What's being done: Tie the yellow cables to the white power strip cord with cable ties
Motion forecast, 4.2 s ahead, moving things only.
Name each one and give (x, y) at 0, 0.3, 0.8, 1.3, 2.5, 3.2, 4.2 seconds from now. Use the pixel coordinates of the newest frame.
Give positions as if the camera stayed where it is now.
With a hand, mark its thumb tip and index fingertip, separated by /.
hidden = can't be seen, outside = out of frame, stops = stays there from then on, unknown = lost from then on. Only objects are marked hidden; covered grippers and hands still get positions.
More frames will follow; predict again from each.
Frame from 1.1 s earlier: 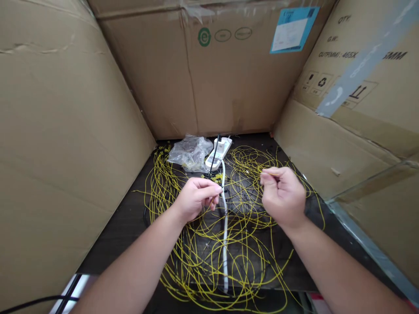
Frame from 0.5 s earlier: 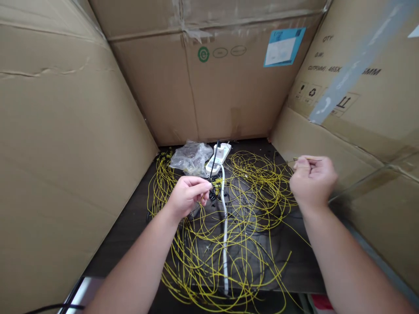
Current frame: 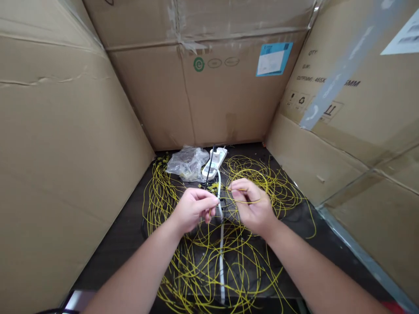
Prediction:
thin yellow cable: (241, 200) (240, 202) (243, 215) (283, 182) (239, 214) (239, 213) (240, 217)
left hand: (219, 200)/(217, 208) (225, 205)/(222, 213) (225, 207)/(225, 213) (213, 195)/(213, 199) (224, 206)/(219, 214) (226, 209)/(225, 213) (224, 203)/(220, 212)
right hand: (236, 193)/(233, 190) (230, 195)/(228, 196) (229, 202)/(233, 201) (274, 175)/(283, 171) (225, 204)/(226, 210) (225, 203)/(223, 206) (230, 200)/(227, 204)

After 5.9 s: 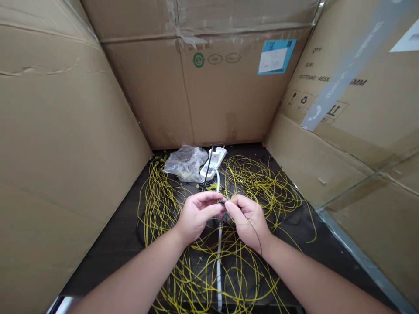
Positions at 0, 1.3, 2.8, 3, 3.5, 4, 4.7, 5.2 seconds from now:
thin yellow cable: (240, 222) (222, 209) (225, 223) (224, 223) (224, 225) (231, 257) (216, 265) (216, 264)
small black connector: (223, 204) (196, 182) (222, 203) (222, 203) (222, 202) (232, 244) (218, 252) (217, 249)
left hand: (222, 206)/(223, 198) (198, 183)/(201, 178) (222, 204)/(225, 202) (222, 204)/(225, 201) (221, 202)/(222, 200) (227, 243)/(235, 241) (211, 254)/(224, 253) (211, 251)/(224, 251)
right hand: (227, 203)/(230, 216) (232, 217)/(226, 219) (230, 206)/(228, 210) (229, 207)/(227, 210) (227, 207)/(226, 210) (226, 193)/(223, 195) (194, 187)/(197, 184) (192, 185)/(193, 183)

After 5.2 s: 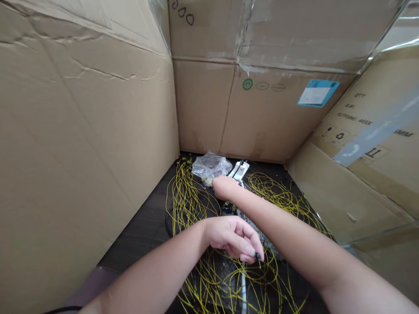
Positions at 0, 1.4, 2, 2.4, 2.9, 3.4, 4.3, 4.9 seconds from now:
thin yellow cable: (257, 269) (244, 232) (246, 234) (244, 235) (248, 236) (248, 238) stops
small black connector: (258, 256) (248, 202) (250, 205) (249, 205) (252, 209) (254, 212) stops
small yellow plastic insert: hidden (257, 207) (256, 211) (255, 210) (254, 210) (255, 213) (257, 213) (258, 215)
left hand: (255, 255)/(262, 259) (250, 204)/(249, 202) (251, 206)/(250, 205) (250, 207)/(250, 206) (254, 211)/(253, 210) (254, 213)/(255, 214) (254, 213)/(255, 214) (257, 216)/(258, 218)
right hand: (217, 191)/(216, 189) (259, 208)/(254, 205) (257, 212)/(256, 210) (257, 212)/(256, 209) (256, 214)/(253, 211) (259, 215)/(255, 212) (262, 218)/(257, 215) (262, 215)/(256, 215)

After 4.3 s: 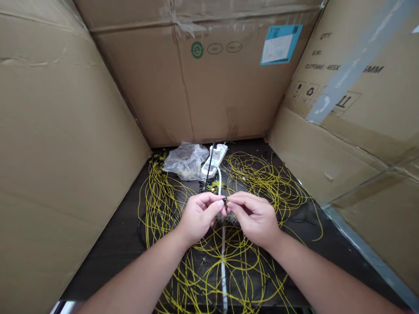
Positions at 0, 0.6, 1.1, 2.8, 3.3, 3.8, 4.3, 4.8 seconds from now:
thin yellow cable: (221, 230) (221, 232) (220, 231) (158, 211) (158, 215) (160, 217) stops
left hand: (223, 201)/(226, 202) (226, 204)/(229, 206) (225, 206)/(229, 208) (157, 148)/(153, 146) (165, 165)/(164, 163) (165, 169)/(165, 166) (168, 172)/(167, 170) (169, 170)/(168, 168)
right hand: (232, 205)/(225, 204) (229, 203)/(223, 205) (227, 200)/(225, 203) (216, 225)/(209, 207) (225, 208)/(221, 210) stops

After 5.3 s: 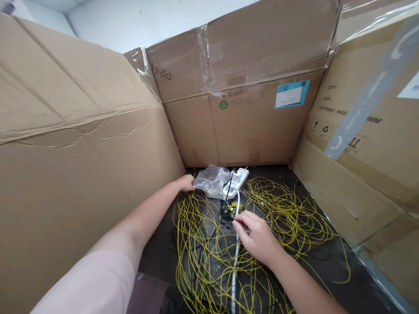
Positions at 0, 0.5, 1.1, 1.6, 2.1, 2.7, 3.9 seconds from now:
thin yellow cable: (188, 227) (185, 222) (182, 220) hidden hidden hidden hidden
left hand: (196, 186)/(195, 184) (191, 178)/(190, 175) (190, 175)/(189, 173) (191, 167)/(191, 163) (206, 179)/(208, 175) (201, 193)/(204, 190) (200, 192)/(203, 189)
right hand: (237, 222)/(234, 225) (236, 222)/(234, 225) (238, 219)/(236, 222) (245, 212)/(243, 215) (275, 197)/(273, 193) (271, 199)/(270, 196) (295, 193)/(292, 188)

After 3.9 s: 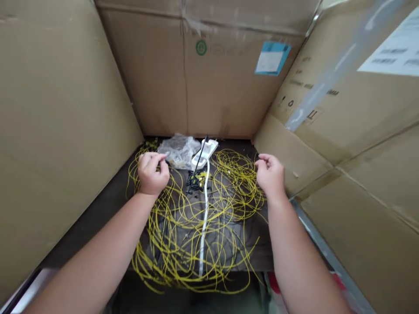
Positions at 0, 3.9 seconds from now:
left hand: (164, 161)/(168, 157) (132, 149)/(135, 170)

